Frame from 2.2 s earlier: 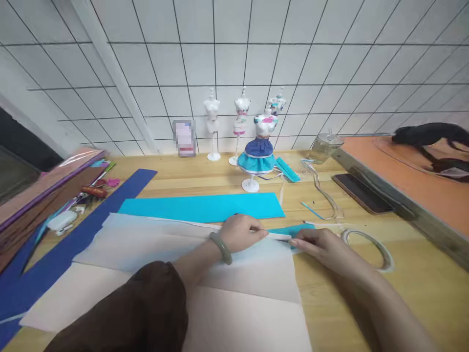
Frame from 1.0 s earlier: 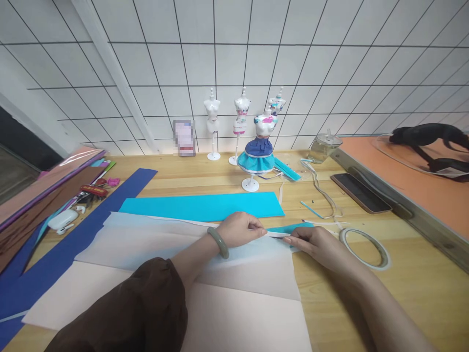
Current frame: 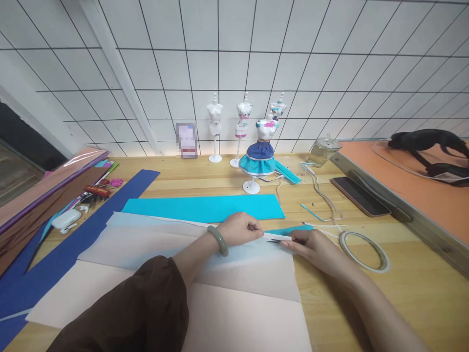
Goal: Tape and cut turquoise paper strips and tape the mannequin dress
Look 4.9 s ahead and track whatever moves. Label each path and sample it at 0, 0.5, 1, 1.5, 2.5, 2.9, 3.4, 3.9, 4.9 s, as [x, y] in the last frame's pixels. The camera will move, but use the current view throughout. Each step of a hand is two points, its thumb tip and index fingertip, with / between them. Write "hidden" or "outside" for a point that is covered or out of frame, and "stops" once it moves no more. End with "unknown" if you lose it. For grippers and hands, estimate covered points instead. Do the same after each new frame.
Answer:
large translucent white paper sheet: [203, 282] [203, 281] [202, 281] [202, 282] [201, 283] [201, 283] [201, 283] [201, 284] [192, 281]
small thread snips: [282, 242] [281, 242] [280, 240] [277, 239] [276, 240] [273, 239] [273, 238] [273, 240] [287, 230]
left hand: [264, 234]/[261, 238] [265, 235]/[262, 238] [264, 235]/[261, 235] [264, 235]/[260, 237] [253, 234]/[258, 235] [250, 236]/[261, 229] [250, 238]/[262, 229] [250, 237]/[261, 228] [234, 235]/[241, 234]
right hand: [283, 242]/[296, 254] [282, 243]/[282, 234] [280, 241]/[287, 247] [276, 240]/[283, 247] [275, 241]/[280, 247] [271, 240]/[276, 245] [271, 238]/[278, 247] [271, 241]/[278, 248] [288, 233]/[288, 237]

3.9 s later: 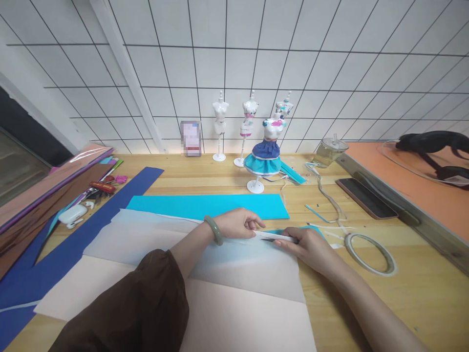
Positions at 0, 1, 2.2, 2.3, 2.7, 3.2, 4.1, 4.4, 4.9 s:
large translucent white paper sheet: [205, 282] [196, 279] [193, 277] [194, 278] [196, 277] [194, 277] [196, 277] [196, 277] [192, 277]
small thread snips: [277, 241] [292, 231] [265, 234] [264, 234] [263, 233] [263, 233] [264, 232] [263, 232] [259, 234]
left hand: [254, 237]/[265, 228] [239, 235]/[245, 233] [240, 231]/[241, 234] [240, 231]/[241, 233] [239, 232]/[242, 232] [241, 228]/[242, 231] [239, 227]/[242, 229] [231, 227]/[238, 224] [230, 228]/[239, 223]
right hand: [276, 241]/[283, 249] [294, 234]/[292, 238] [267, 236]/[272, 241] [266, 236]/[271, 241] [264, 236]/[269, 241] [264, 235]/[269, 241] [265, 233]/[269, 240] [264, 235]/[268, 240] [260, 236]/[264, 240]

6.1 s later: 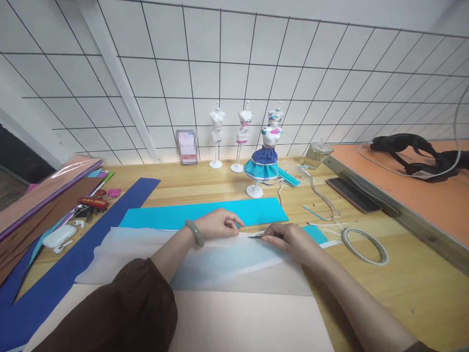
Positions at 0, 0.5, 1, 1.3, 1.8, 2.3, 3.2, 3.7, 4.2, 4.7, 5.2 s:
large translucent white paper sheet: [196, 290] [195, 289] [194, 288] [194, 288] [194, 288] [194, 289] [204, 285] [203, 288] [244, 288] [253, 280] [255, 276]
small thread snips: [262, 236] [262, 238] [258, 236] [255, 237] [254, 237] [254, 237] [322, 291] [328, 321] [378, 294] [317, 260] [301, 230]
left hand: [239, 235]/[245, 229] [238, 234]/[244, 229] [240, 236]/[244, 228] [239, 235]/[246, 225] [239, 235]/[246, 225] [239, 235]/[246, 226] [240, 237]/[244, 228] [234, 240]/[239, 232] [228, 251]/[229, 245] [270, 233]/[264, 236] [269, 223]/[266, 229]
right hand: [264, 237]/[265, 241] [266, 239]/[267, 242] [258, 239]/[262, 242] [256, 239]/[260, 243] [255, 238]/[257, 242] [256, 238]/[256, 241] [318, 294]/[334, 308] [335, 336]/[334, 343] [377, 300]/[384, 312] [321, 265]/[317, 264] [305, 232]/[306, 234]

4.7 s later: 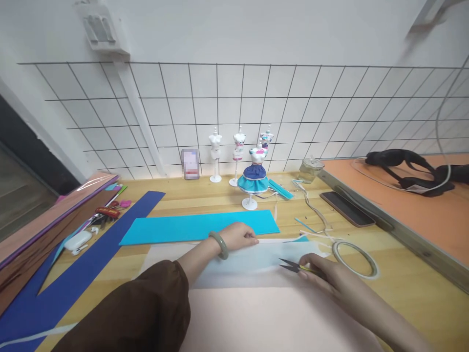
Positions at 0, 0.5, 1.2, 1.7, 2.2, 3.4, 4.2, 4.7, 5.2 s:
large translucent white paper sheet: [242, 287] [244, 283] [242, 284] [240, 284] [240, 287] [236, 286] [235, 285] stops
small thread snips: [299, 268] [289, 241] [274, 236] [272, 235] [271, 236] [266, 236] stops
left hand: [258, 242]/[254, 246] [259, 233]/[257, 240] [258, 234]/[258, 239] [258, 234]/[258, 238] [258, 235]/[259, 239] [252, 235]/[251, 238] [252, 234]/[251, 238] [247, 234]/[245, 238] [245, 233]/[242, 237]
right hand: [301, 272]/[301, 273] [291, 242]/[294, 244] [277, 236]/[282, 240] [274, 236]/[280, 242] [273, 236]/[278, 243] [266, 236]/[271, 242] stops

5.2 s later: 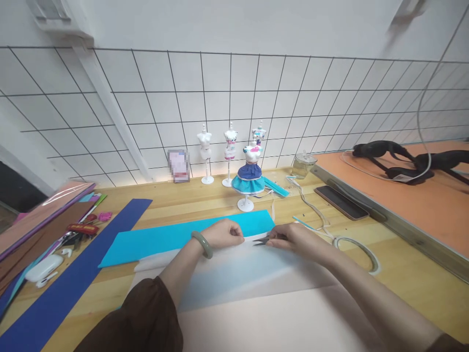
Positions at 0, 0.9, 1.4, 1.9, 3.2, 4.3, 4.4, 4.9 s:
small thread snips: [266, 241] [255, 242] [254, 240] [256, 239] [244, 240] [236, 242] stops
left hand: [244, 240]/[241, 244] [241, 242]/[243, 244] [241, 241]/[243, 245] [231, 242]/[232, 245] [230, 242]/[232, 243] [221, 245]/[230, 241] stops
right hand: [268, 242]/[273, 245] [256, 242]/[261, 245] [255, 241]/[261, 246] [257, 242]/[263, 247] [244, 242]/[250, 247] [236, 243]/[242, 247] stops

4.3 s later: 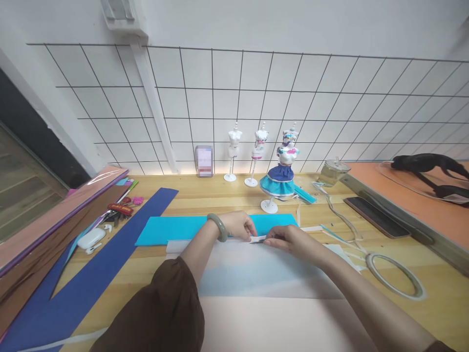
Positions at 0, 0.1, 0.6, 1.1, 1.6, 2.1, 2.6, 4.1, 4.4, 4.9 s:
small thread snips: [264, 241] [264, 240] [264, 240] [260, 241] [258, 241] [271, 245] [270, 250] [247, 243] stops
left hand: [249, 241]/[256, 239] [249, 241]/[256, 239] [247, 241]/[256, 238] [248, 240]/[258, 235] [248, 240]/[259, 234] [247, 243]/[259, 234] [235, 241]/[232, 243] [230, 241]/[232, 245] stops
right hand: [266, 241]/[269, 246] [266, 241]/[269, 246] [265, 241]/[268, 247] [262, 241]/[267, 247] [260, 240]/[264, 247] [274, 246]/[278, 252] [272, 254]/[275, 260] [248, 243]/[254, 250] stops

